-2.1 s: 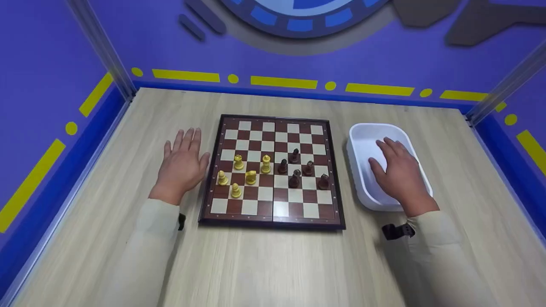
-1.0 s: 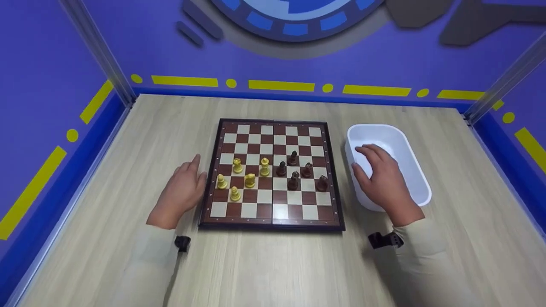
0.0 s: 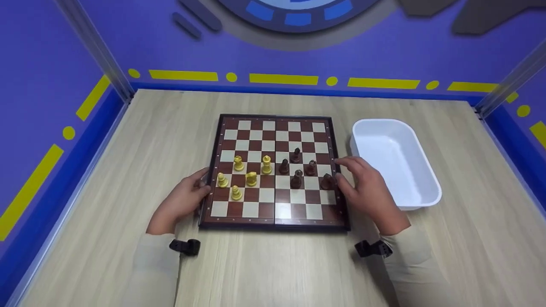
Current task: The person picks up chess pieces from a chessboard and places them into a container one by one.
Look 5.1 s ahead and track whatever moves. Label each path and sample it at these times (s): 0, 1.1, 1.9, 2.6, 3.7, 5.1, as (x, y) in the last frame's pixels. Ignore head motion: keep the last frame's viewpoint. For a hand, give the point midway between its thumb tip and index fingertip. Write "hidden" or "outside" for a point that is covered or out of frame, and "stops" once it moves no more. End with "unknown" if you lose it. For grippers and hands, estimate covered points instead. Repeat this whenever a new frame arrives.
dark brown chess knight: (327, 182) (324, 182) (326, 182) (331, 182) (371, 163) (380, 195)
right hand: (338, 171) (328, 181) (331, 178) (340, 173) (378, 159) (371, 162)

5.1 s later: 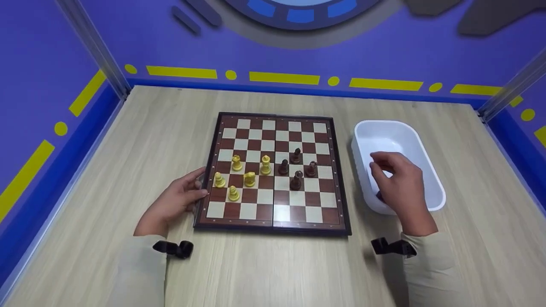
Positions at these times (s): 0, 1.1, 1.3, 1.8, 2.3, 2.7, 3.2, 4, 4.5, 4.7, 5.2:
dark brown chess king: (296, 181) (296, 181) (296, 181) (296, 181) (296, 181) (295, 180) (295, 181) (299, 180) (310, 175) (315, 174) (328, 170)
right hand: (374, 163) (333, 167) (325, 168) (311, 172) (301, 177) (298, 177) (298, 178) (305, 175) (315, 171) (319, 170) (332, 165)

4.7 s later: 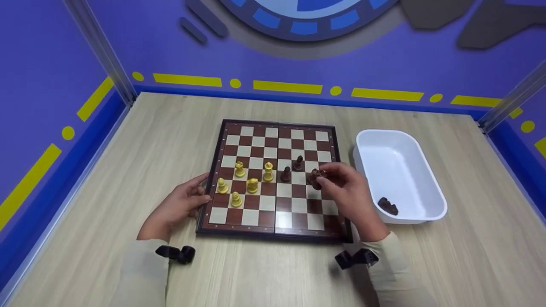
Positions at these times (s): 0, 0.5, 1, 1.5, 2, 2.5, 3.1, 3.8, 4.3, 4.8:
dark brown chess king: (317, 181) (330, 177) (347, 172) (363, 168) (376, 167) (380, 170) (405, 170) stops
right hand: (321, 177) (334, 173) (352, 166) (368, 161) (382, 160) (385, 163) (383, 164) (370, 164) (359, 166) (346, 166)

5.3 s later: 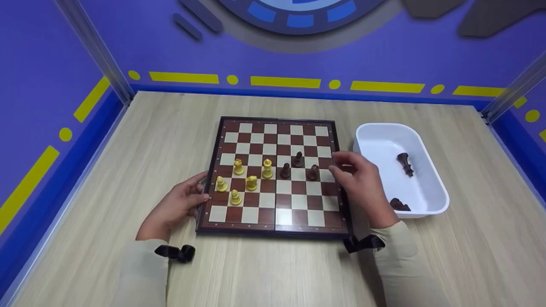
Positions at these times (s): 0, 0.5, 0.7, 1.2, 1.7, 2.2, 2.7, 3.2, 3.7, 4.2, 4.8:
dark brown chess bishop: (313, 172) (313, 172) (313, 172) (313, 172) (313, 173) (313, 173) (317, 171) (324, 168) (333, 165) (345, 160) (364, 157)
right hand: (333, 165) (324, 169) (320, 170) (316, 172) (317, 171) (317, 171) (322, 167) (329, 165) (338, 162) (352, 158) (370, 154)

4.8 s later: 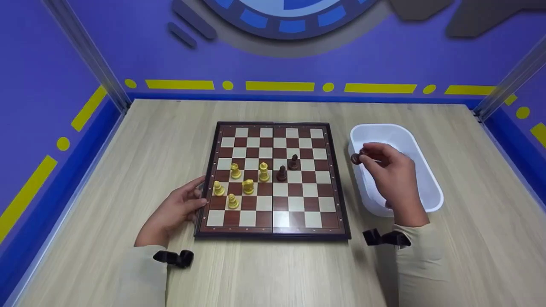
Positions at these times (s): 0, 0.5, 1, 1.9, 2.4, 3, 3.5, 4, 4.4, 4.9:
dark brown chess bishop: (357, 158) (366, 157) (370, 158) (370, 167) hidden hidden (395, 182) stops
right hand: (363, 155) (373, 154) (376, 156) (375, 162) (374, 162) (367, 162) (354, 164) (339, 165) (326, 166) (313, 166)

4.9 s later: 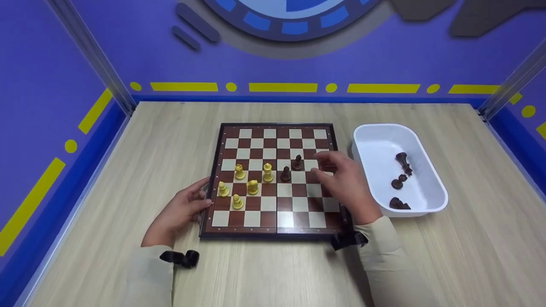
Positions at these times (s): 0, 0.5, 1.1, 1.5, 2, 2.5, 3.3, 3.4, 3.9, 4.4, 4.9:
dark brown chess pawn: (286, 174) (286, 174) (286, 174) (286, 174) (285, 175) (286, 175) (299, 169) (301, 169) (312, 165) (325, 159) (339, 154)
right hand: (317, 166) (306, 168) (295, 172) (289, 173) (288, 173) (291, 172) (303, 165) (305, 165) (316, 160) (332, 155) (345, 150)

